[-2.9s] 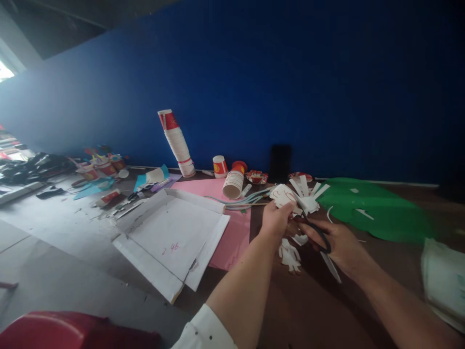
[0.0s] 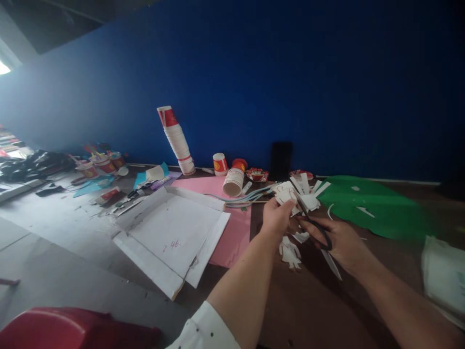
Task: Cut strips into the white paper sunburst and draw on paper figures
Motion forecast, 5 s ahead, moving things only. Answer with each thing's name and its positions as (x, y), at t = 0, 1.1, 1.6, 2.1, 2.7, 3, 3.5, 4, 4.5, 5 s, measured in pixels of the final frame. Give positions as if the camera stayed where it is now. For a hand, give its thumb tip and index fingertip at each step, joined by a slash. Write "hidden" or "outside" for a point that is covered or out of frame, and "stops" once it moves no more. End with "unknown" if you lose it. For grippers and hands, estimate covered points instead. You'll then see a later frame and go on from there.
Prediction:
right hand: (298, 223)/(295, 223) (297, 224)/(294, 225) (298, 222)/(295, 224) (298, 222)/(294, 223) (298, 224)/(294, 224) (300, 221)/(296, 231) (300, 222)/(301, 236) (298, 222)/(294, 226) (298, 224)/(296, 228) (300, 221)/(304, 237)

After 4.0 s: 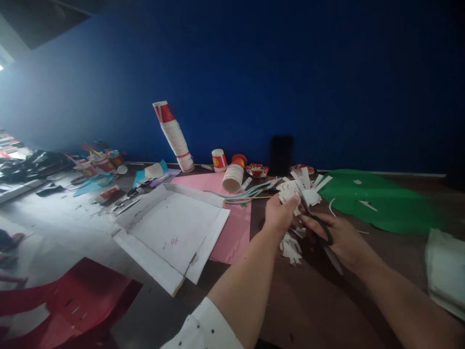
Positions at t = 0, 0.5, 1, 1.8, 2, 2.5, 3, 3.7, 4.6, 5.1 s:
right hand: (298, 217)/(295, 221) (298, 219)/(297, 223) (300, 216)/(305, 232) (301, 217)/(298, 218) (302, 216)/(298, 218) (303, 216)/(298, 217) (302, 216)/(299, 219) (300, 218)/(301, 223) (304, 215)/(309, 230) (302, 213)/(311, 231)

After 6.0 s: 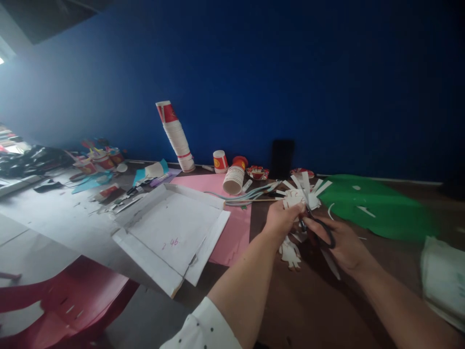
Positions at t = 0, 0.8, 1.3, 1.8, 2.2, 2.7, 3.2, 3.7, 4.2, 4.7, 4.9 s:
black-handled scissors: (312, 218) (314, 220) (315, 218) (318, 220) (320, 221) (321, 223) (317, 221) (320, 222) stops
right hand: (303, 221)/(308, 236) (304, 219)/(312, 239) (304, 219)/(316, 240) (308, 222)/(312, 236) (309, 224)/(315, 238) (309, 226)/(311, 236) (307, 223)/(312, 237) (309, 222)/(322, 241) (310, 224)/(324, 243) (309, 225)/(325, 243) (308, 227)/(319, 241)

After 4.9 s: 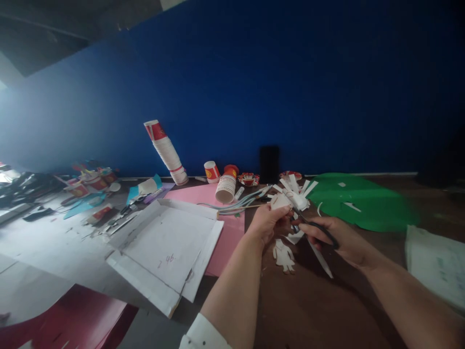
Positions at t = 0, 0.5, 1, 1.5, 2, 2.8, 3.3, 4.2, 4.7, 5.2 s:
right hand: (296, 229)/(308, 240) (297, 227)/(309, 241) (295, 229)/(304, 240) (296, 230)/(292, 230) (294, 228)/(307, 241) (296, 226)/(307, 242) (295, 227)/(310, 243) (295, 225)/(309, 240) stops

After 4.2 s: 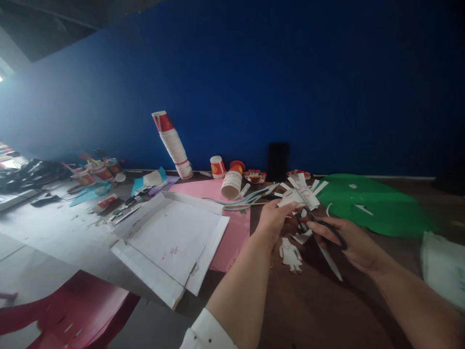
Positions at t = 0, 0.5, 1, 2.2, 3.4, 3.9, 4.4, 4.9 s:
white paper figure with pen outline: (291, 199) (293, 199) (294, 201) (294, 203) (297, 207) (301, 208) stops
left hand: (299, 201)/(292, 205) (301, 202)/(296, 207) (304, 205)/(298, 205) (305, 206)/(299, 210) (303, 204)/(299, 208) (306, 209)/(305, 210) (303, 205)/(299, 211) (304, 204)/(299, 211)
right hand: (306, 224)/(319, 241) (309, 226)/(319, 239) (309, 223)/(318, 241) (305, 226)/(310, 234) (306, 222)/(314, 238) (309, 222)/(319, 241) stops

